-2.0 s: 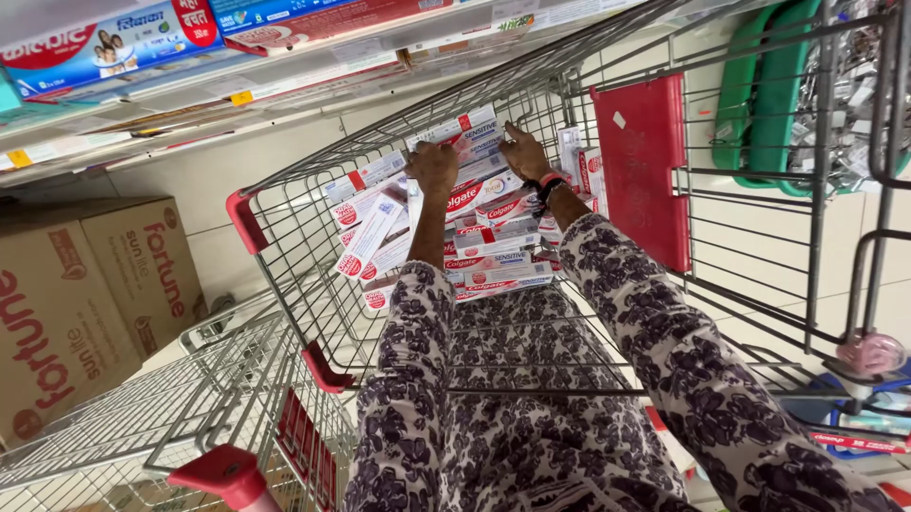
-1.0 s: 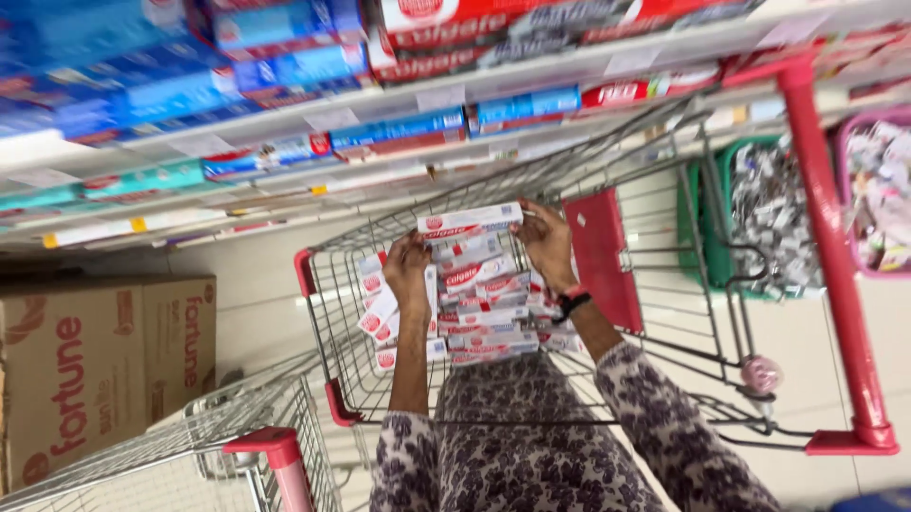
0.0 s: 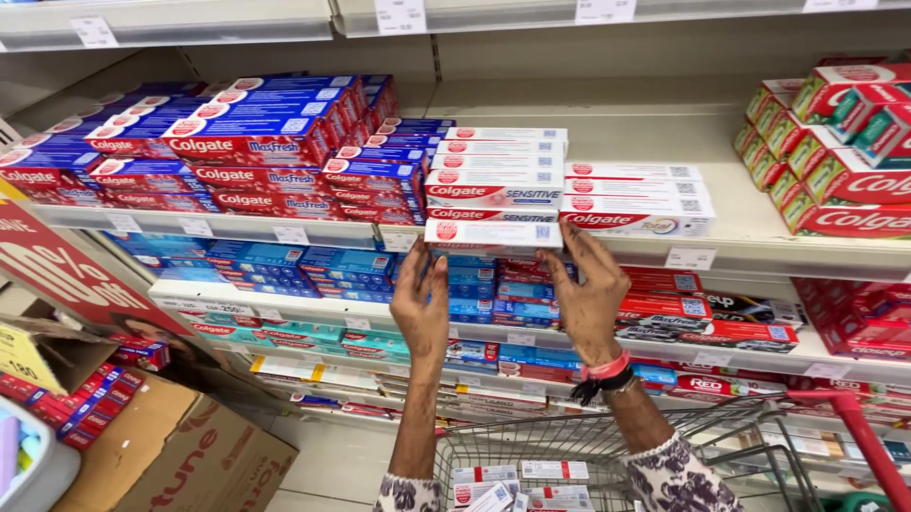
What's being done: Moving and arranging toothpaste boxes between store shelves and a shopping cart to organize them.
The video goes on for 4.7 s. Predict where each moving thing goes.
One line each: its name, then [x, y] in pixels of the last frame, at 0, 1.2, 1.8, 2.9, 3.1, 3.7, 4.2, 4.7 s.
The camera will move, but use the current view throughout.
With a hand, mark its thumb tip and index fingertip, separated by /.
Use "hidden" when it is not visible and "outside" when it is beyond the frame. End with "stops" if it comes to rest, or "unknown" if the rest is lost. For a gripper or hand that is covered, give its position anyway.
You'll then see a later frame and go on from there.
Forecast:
white Colgate Sensitive toothpaste box: [492, 236] [499, 212] [497, 221] [501, 212] stops
left hand: [443, 264]/[421, 239] [460, 247]/[439, 220] [432, 141]/[426, 149] [455, 115]/[454, 117] [454, 129]/[435, 119] [460, 134]/[452, 150] [459, 137]/[450, 146] [462, 134]/[454, 143]
right hand: [541, 256]/[562, 224] [544, 228]/[565, 201] [447, 232]/[446, 169] [443, 250]/[444, 159] [446, 245]/[453, 165] [444, 241]/[454, 172] [448, 246]/[457, 173] [435, 252]/[447, 175]

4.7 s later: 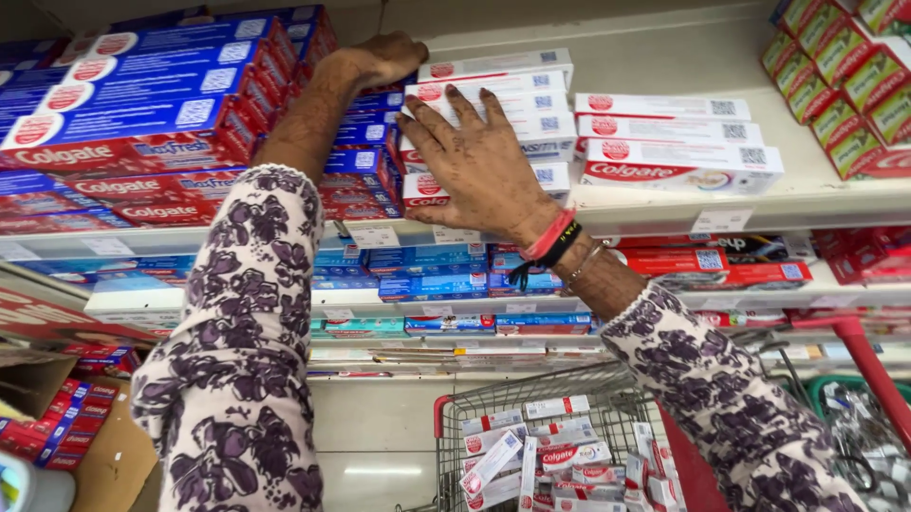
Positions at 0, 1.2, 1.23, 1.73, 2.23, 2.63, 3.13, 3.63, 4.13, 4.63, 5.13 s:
white Colgate Total toothpaste box: [574, 455] [574, 455] [574, 455] [574, 455] [574, 455] [574, 455] [574, 455] [561, 431] [572, 421] [607, 356] [702, 199]
left hand: [421, 48]/[413, 60] [551, 38]/[533, 40] [548, 38]/[530, 38] [509, 30]/[490, 48] [469, 274]/[450, 260] [505, 376]/[481, 353] [529, 439]/[520, 433] [530, 442]/[514, 434] [521, 435]/[518, 425] [524, 381]/[517, 356] [582, 214]/[550, 166]
right hand: [408, 220]/[409, 115] [561, 2]/outside [564, 9]/outside [593, 42]/[573, 27] unknown

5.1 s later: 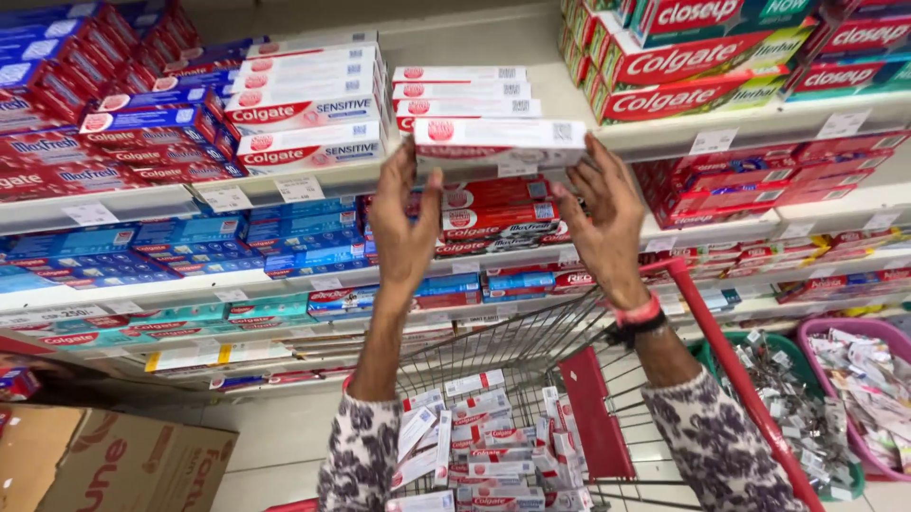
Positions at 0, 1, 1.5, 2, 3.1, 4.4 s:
white Colgate Total toothpaste box: [500, 139] [474, 123] [465, 129] [467, 121] stops
white Colgate Sensitive toothpaste box: hidden hidden hidden hidden [513, 454] [489, 418]
left hand: [440, 178]/[412, 141] [419, 139]/[406, 115] [418, 150]/[415, 121] [427, 246]/[408, 226] [493, 447]/[480, 438] [455, 432]/[449, 410]
right hand: [559, 190]/[593, 137] [519, 141]/[529, 53] [502, 157]/[512, 51] [509, 195]/[546, 132] [536, 466]/[539, 446] [523, 411]/[519, 394]

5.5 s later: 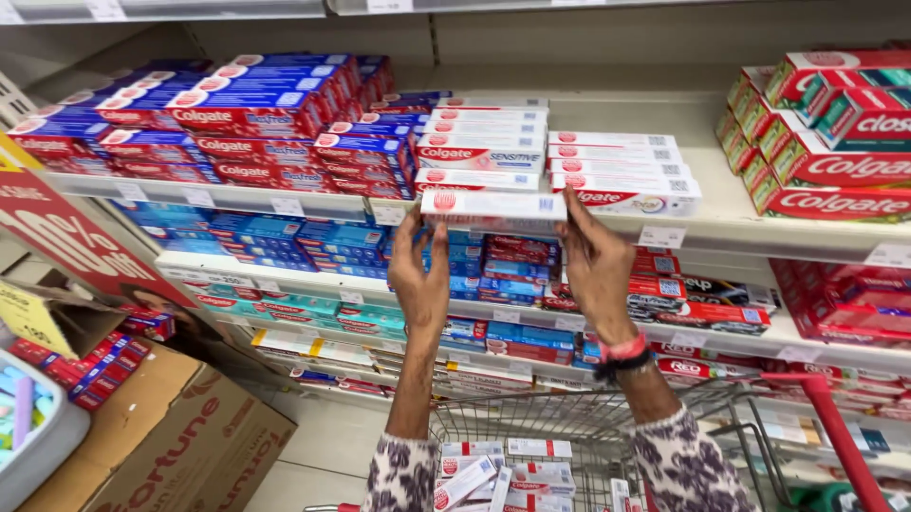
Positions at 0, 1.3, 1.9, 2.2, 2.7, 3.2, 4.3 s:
white Colgate Sensitive toothpaste box: [494, 209] [471, 181] stops
white Colgate Sensitive toothpaste box: hidden hidden outside outside outside outside [569, 374]
left hand: [442, 230]/[418, 208] [449, 267]/[414, 245] [509, 478]/[479, 459] outside outside outside [505, 391]/[494, 375]
right hand: [567, 230]/[568, 192] [559, 267]/[562, 243] [610, 492]/[602, 474] outside outside outside [604, 419]/[627, 378]

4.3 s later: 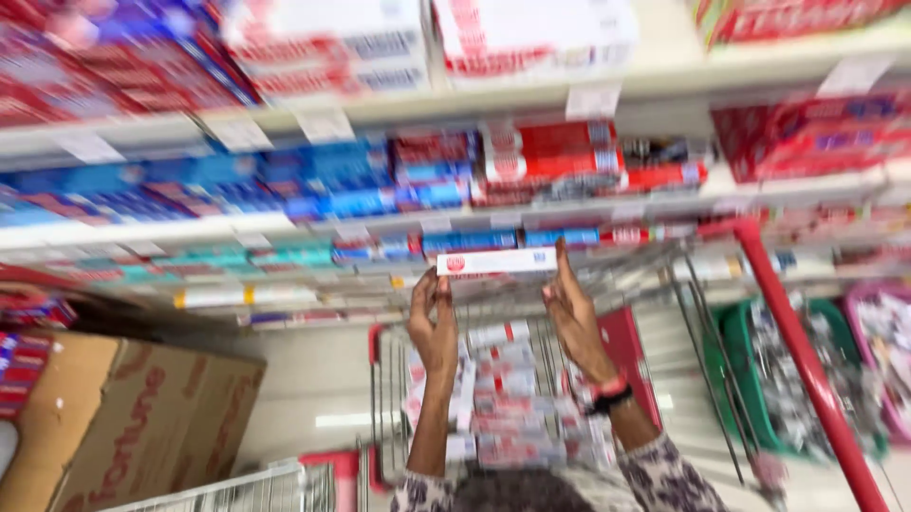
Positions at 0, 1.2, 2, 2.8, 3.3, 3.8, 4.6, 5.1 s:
white Colgate Sensitive toothpaste box: [497, 263] outside hidden hidden hidden hidden hidden [274, 23]
white Colgate Sensitive toothpaste box: hidden hidden hidden [534, 387] [529, 398] [533, 405] [496, 341] [435, 281]
left hand: [445, 287]/[434, 271] [217, 0]/outside [271, 152]/[225, 112] [495, 365]/[495, 357] [504, 391]/[507, 409] [502, 407]/[502, 409] [457, 372]/[453, 357] [369, 320]/[371, 302]
right hand: [546, 292]/[566, 247] [394, 18]/outside [460, 151]/[479, 82] [569, 388]/[569, 371] [568, 407]/[556, 382] [566, 407]/[565, 395] [534, 345]/[540, 320] [499, 309]/[505, 252]

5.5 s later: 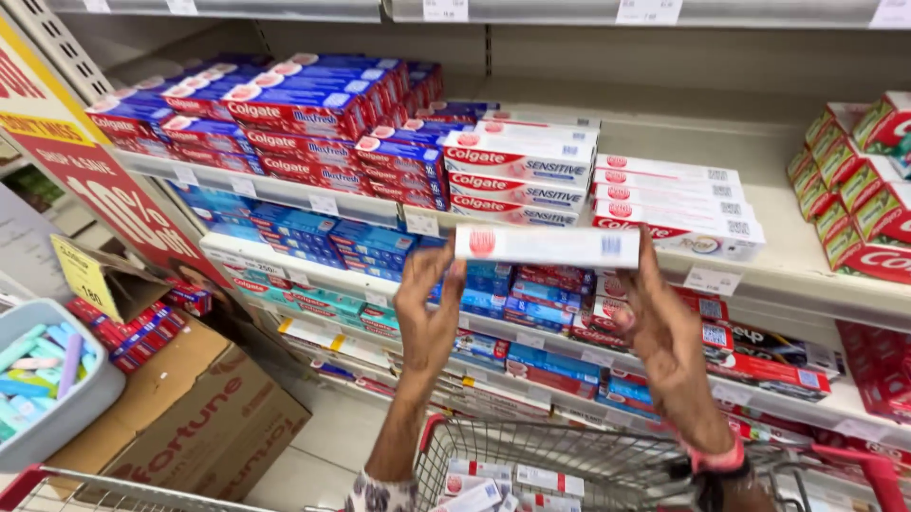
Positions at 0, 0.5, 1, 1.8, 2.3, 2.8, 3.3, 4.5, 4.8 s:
white Colgate Sensitive toothpaste box: [547, 246] [525, 102] [529, 125] [525, 137] [529, 135] [528, 137] [530, 136] hidden hidden
left hand: [462, 268]/[455, 241] [461, 96]/[449, 75] [469, 110]/[456, 118] [483, 126]/[459, 120] [486, 126]/[461, 118] [487, 128]/[466, 118] [488, 127]/[464, 115] [521, 436]/[514, 418] [542, 503]/[547, 478]
right hand: [623, 309]/[648, 231] [595, 140]/[613, 99] [581, 149]/[601, 120] [552, 187]/[595, 124] [556, 185]/[598, 126] [557, 184]/[597, 127] [558, 183]/[598, 125] [614, 458]/[602, 437] [617, 510]/[608, 494]

